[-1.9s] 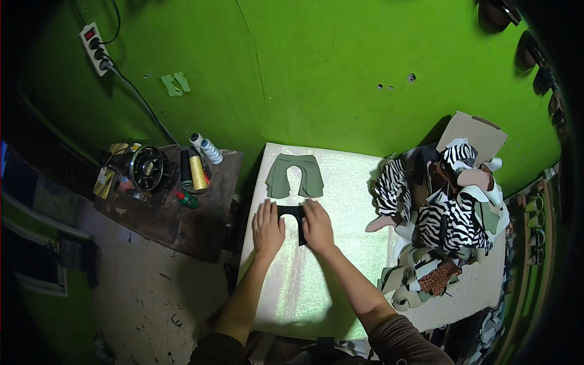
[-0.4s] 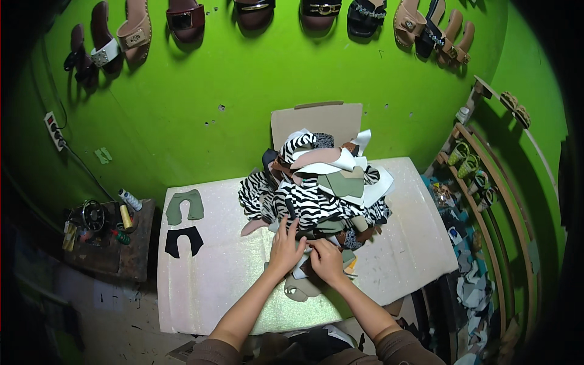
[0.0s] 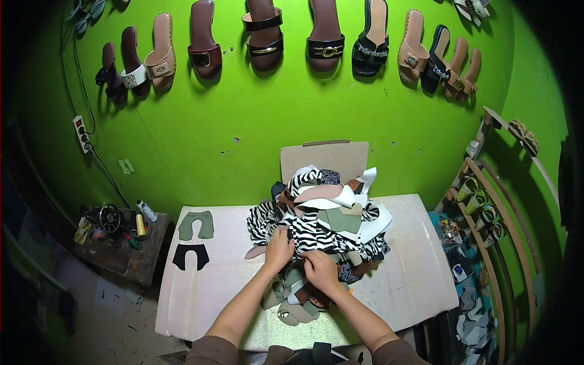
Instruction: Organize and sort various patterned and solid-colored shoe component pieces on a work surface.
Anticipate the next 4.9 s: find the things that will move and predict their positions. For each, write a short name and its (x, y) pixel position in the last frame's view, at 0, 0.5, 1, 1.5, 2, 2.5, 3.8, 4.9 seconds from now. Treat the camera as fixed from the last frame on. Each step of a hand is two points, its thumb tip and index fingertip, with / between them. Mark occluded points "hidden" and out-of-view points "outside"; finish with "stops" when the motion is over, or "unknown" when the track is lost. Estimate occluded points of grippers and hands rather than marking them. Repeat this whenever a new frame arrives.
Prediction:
stack of zebra-print uppers: (308, 235) (299, 241) (302, 264) (305, 273) (285, 279) (253, 262) (206, 294) (229, 255)
left hand: (292, 239)/(285, 225) (291, 241)/(282, 230) (287, 263)/(287, 252) (291, 274)/(286, 262) (278, 286)/(273, 268) (256, 282)/(237, 254) (215, 293)/(221, 294) (219, 266)/(215, 258)
right hand: (307, 259)/(304, 256) (307, 261)/(302, 233) (313, 284)/(303, 266) (302, 306)/(291, 293) (299, 276)/(295, 261) (267, 266)/(254, 249) (219, 288)/(208, 272) (238, 263)/(246, 255)

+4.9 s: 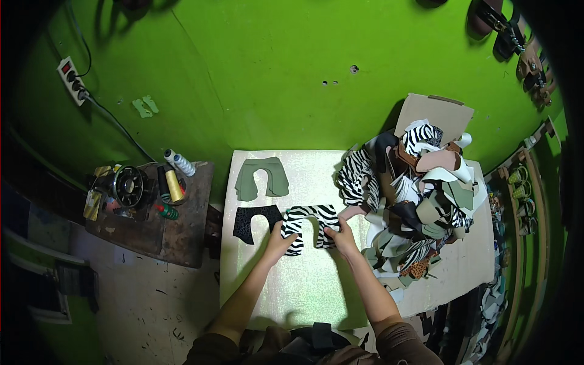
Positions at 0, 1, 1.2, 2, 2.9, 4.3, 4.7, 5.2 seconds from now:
stack of zebra-print uppers: (310, 219) (280, 263) (263, 269) (258, 257) (256, 260) stops
zebra-print upper with white backing: (388, 281) (388, 281) (388, 281) (388, 281) (388, 281) (387, 298) (384, 284) (315, 295)
left hand: (299, 234)/(288, 221) (267, 284)/(254, 264) (254, 285)/(239, 269) (248, 263)/(235, 250) (254, 275)/(239, 259) (371, 296)/(371, 284) (365, 295)/(360, 287) (290, 305)/(288, 299)
right hand: (323, 229)/(328, 217) (303, 276)/(304, 258) (287, 280)/(287, 261) (274, 276)/(279, 258) (274, 283)/(272, 268) (394, 291)/(383, 286) (397, 284)/(392, 277) (334, 290)/(331, 279)

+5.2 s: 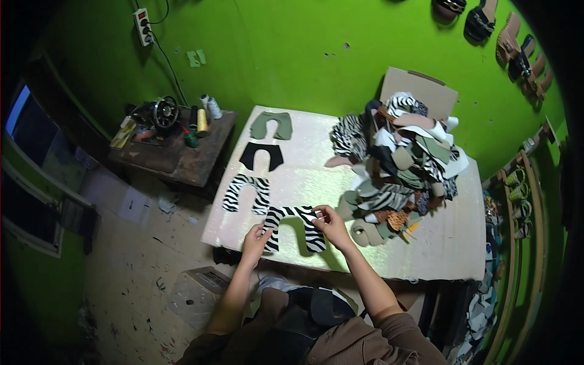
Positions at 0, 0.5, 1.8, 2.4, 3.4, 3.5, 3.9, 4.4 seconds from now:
zebra-print upper with white backing: (294, 219) (252, 189) stops
stack of olive green uppers: (367, 234) (367, 234) (367, 234) (354, 232) (351, 223) (351, 225) (341, 223) (340, 226)
left hand: (270, 230)/(270, 226) (233, 197)/(231, 194) (308, 230)/(312, 223) (350, 244)/(356, 226) (345, 213)/(347, 209) (345, 215)/(346, 209) (332, 226)/(330, 211) (335, 223)/(333, 217)
right hand: (312, 222)/(312, 210) (268, 192)/(267, 186) (333, 237)/(336, 230) (355, 240)/(358, 234) (368, 213)/(369, 202) (364, 218)/(366, 204) (355, 226)/(352, 211) (347, 224)/(345, 218)

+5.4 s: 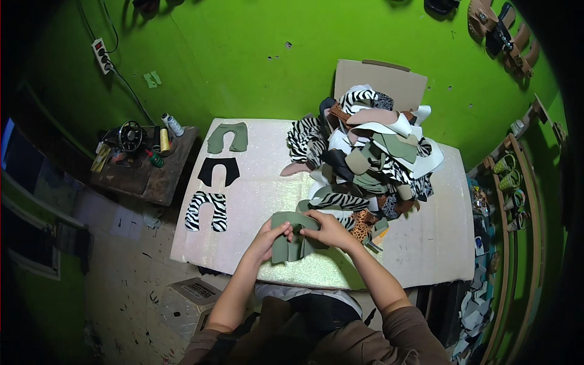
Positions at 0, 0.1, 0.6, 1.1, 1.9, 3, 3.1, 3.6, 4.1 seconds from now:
stack of olive green uppers: (294, 228) (288, 226) (252, 188) (230, 139) (231, 133) stops
wide-striped zebra-print upper: (338, 203) (338, 203) (338, 203) (338, 203) (338, 203) (316, 215) (319, 220) (320, 222) (314, 204)
left hand: (287, 223)/(289, 221) (275, 218)/(278, 218) (242, 201)/(248, 198) (220, 150)/(221, 149) (224, 151)/(222, 143) (304, 235)/(301, 213) (305, 238)/(301, 217) (308, 214)/(305, 211) (296, 204)/(294, 193)
right hand: (301, 231)/(301, 219) (298, 232)/(297, 224) (267, 191)/(260, 191) (246, 149)/(246, 145) (240, 153)/(242, 144) (317, 231)/(317, 213) (324, 237)/(324, 219) (342, 216)/(342, 198) (333, 205)/(328, 196)

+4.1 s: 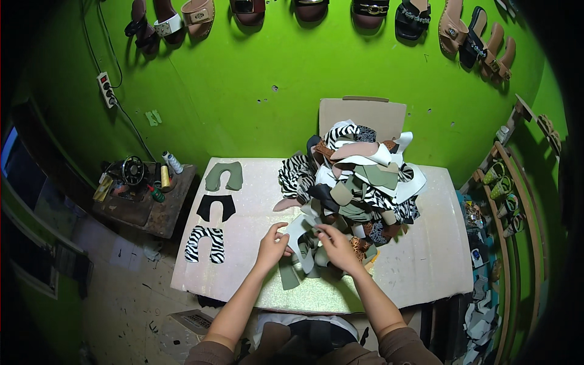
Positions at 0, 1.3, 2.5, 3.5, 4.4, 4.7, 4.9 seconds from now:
wide-striped zebra-print upper: (303, 234) (252, 240) (205, 235) stops
left hand: (288, 235)/(287, 225) (245, 241)/(249, 240) (210, 244)/(198, 229) (214, 240)/(214, 230) (205, 248)/(197, 236) (204, 249)/(199, 237) (207, 248)/(202, 234)
right hand: (322, 234)/(318, 227) (267, 250)/(278, 228) (218, 248)/(233, 231) (221, 239)/(220, 230) (226, 252)/(236, 241) stops

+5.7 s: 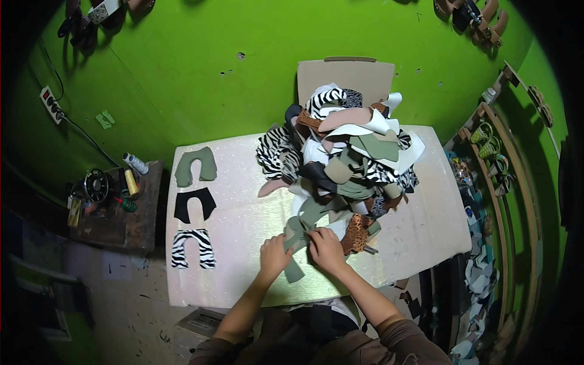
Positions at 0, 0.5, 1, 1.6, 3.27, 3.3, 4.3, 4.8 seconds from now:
olive green U-shaped upper: (297, 248) (313, 253) (277, 265) (270, 263) hidden hidden hidden hidden
olive green U-shaped upper: (297, 226) (297, 226) (297, 226) (277, 240) (264, 266) stops
left hand: (290, 248)/(284, 237) (310, 257)/(314, 240) (257, 267)/(253, 255) (248, 256)/(241, 239) (249, 265)/(246, 263) (250, 265)/(246, 263) (253, 261)/(247, 260) (261, 266)/(253, 258)
right hand: (312, 243)/(310, 233) (314, 250)/(308, 234) (290, 265)/(288, 261) (296, 228)/(295, 216) (291, 259)/(289, 248) (290, 259)/(289, 248) (275, 254)/(272, 249) (278, 256)/(271, 246)

